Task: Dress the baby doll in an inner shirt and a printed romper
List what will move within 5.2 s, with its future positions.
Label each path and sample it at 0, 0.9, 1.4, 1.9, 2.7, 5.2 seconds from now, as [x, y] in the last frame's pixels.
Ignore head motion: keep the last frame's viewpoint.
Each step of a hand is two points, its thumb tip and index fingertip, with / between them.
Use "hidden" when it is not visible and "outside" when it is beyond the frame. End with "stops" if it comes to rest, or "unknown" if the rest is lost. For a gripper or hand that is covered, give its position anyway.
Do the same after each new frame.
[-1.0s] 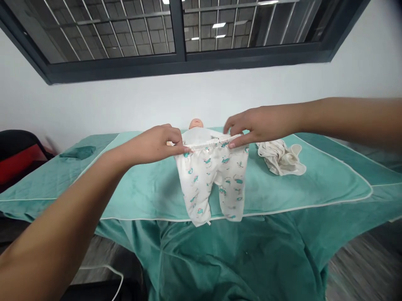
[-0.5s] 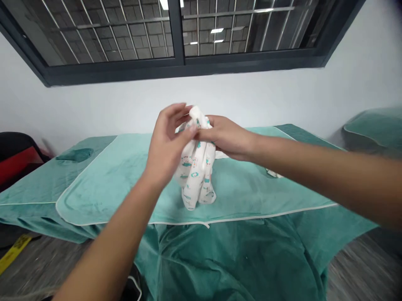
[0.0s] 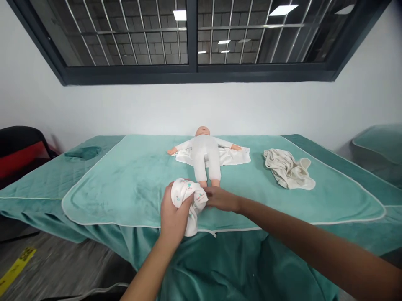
white baby pants with teal print: [190, 203] [189, 194] [189, 194] [189, 194] [196, 185] hidden
baby doll: [205, 151] [205, 149] [184, 143] [162, 145] stops
white baby shirt with teal print: [223, 156] [223, 156] [223, 156] [223, 156] [217, 168] hidden
left hand: [189, 192]/[182, 183] [203, 148]/[202, 153] unknown
right hand: [199, 201]/[198, 201] [206, 134]/[210, 135] [185, 127]/[187, 131] [177, 137]/[181, 141] [209, 191]/[207, 187] [280, 179]/[280, 172]

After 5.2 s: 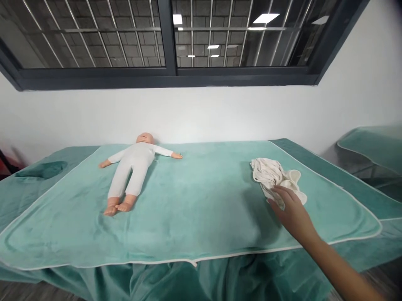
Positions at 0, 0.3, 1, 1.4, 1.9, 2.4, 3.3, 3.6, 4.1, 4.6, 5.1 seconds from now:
cream long-sleeved baby shirt: [271, 176] [270, 173] [266, 175] [208, 195] [212, 205] [193, 196] [149, 175] [162, 182] [187, 197] [202, 206] [216, 215]
cream patterned baby pants: hidden hidden hidden hidden hidden hidden [221, 202] [278, 197] [287, 202] stops
right hand: [271, 199]/[270, 189] [267, 183]/[268, 179] [262, 131]/[262, 141] [203, 214]/[193, 212] [245, 186]/[244, 178] [249, 180]/[248, 177] [226, 199]/[219, 190] [276, 191]/[275, 184] [218, 207]/[217, 183] [219, 196]/[212, 186] [239, 193]/[233, 184]

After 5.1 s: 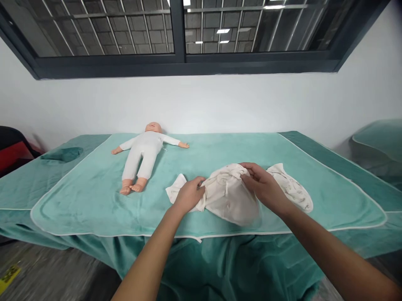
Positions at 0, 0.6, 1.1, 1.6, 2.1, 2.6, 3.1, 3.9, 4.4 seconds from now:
cream long-sleeved baby shirt: [221, 195] [222, 201] [219, 198] [224, 191] [208, 203] [215, 184] [210, 174] [208, 179] [209, 172]
left hand: [204, 186]/[208, 182] [214, 173]/[214, 179] [187, 192]/[190, 187] [204, 172]/[210, 169] [202, 163]/[207, 155] [186, 165]/[194, 160] [169, 151]/[171, 151] [199, 168]/[198, 164] [195, 156]/[189, 150]
right hand: [243, 176]/[238, 169] [235, 189]/[238, 183] [243, 177]/[246, 179] [237, 182]/[236, 172] [215, 167]/[210, 165] [233, 152]/[222, 153] [261, 146]/[254, 146] [211, 168]/[212, 165] [220, 159]/[220, 149]

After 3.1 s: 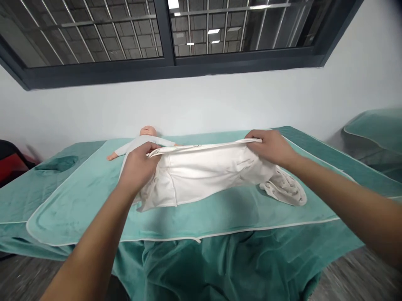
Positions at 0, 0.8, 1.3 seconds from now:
left hand: [160, 154]/[162, 155] [194, 169]/[193, 165] [190, 157]/[184, 152]
right hand: [250, 144]/[245, 144] [207, 168]/[208, 165] [215, 159]/[214, 149]

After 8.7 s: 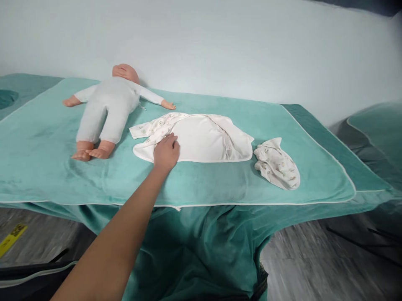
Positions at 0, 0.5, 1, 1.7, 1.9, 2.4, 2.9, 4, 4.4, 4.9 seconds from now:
cream long-sleeved baby shirt: [198, 139] [198, 139] [198, 139] [198, 139] [198, 139] [198, 139] [197, 140] [189, 140] [188, 140] [193, 140]
left hand: [176, 143]/[178, 137] [175, 143]/[178, 138] [175, 144]/[178, 139] [175, 145]/[179, 140] [172, 146]/[177, 140] [145, 130]/[143, 129] [156, 127]/[159, 122] [163, 131]/[170, 124] [161, 119]/[165, 111] [186, 126]/[184, 120]

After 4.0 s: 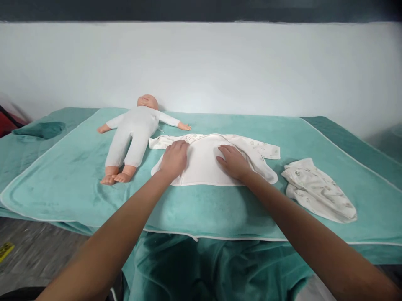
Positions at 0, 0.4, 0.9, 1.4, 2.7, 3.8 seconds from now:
left hand: [182, 153]/[188, 145] [180, 141]/[184, 133] [204, 146]/[201, 140] [203, 146]/[199, 139] [186, 191]/[186, 186] [184, 192]/[187, 189]
right hand: [219, 158]/[218, 150] [218, 155]/[221, 144] [213, 143]/[216, 133] [213, 144]/[218, 136] [235, 200]/[235, 182] [249, 141]/[251, 142]

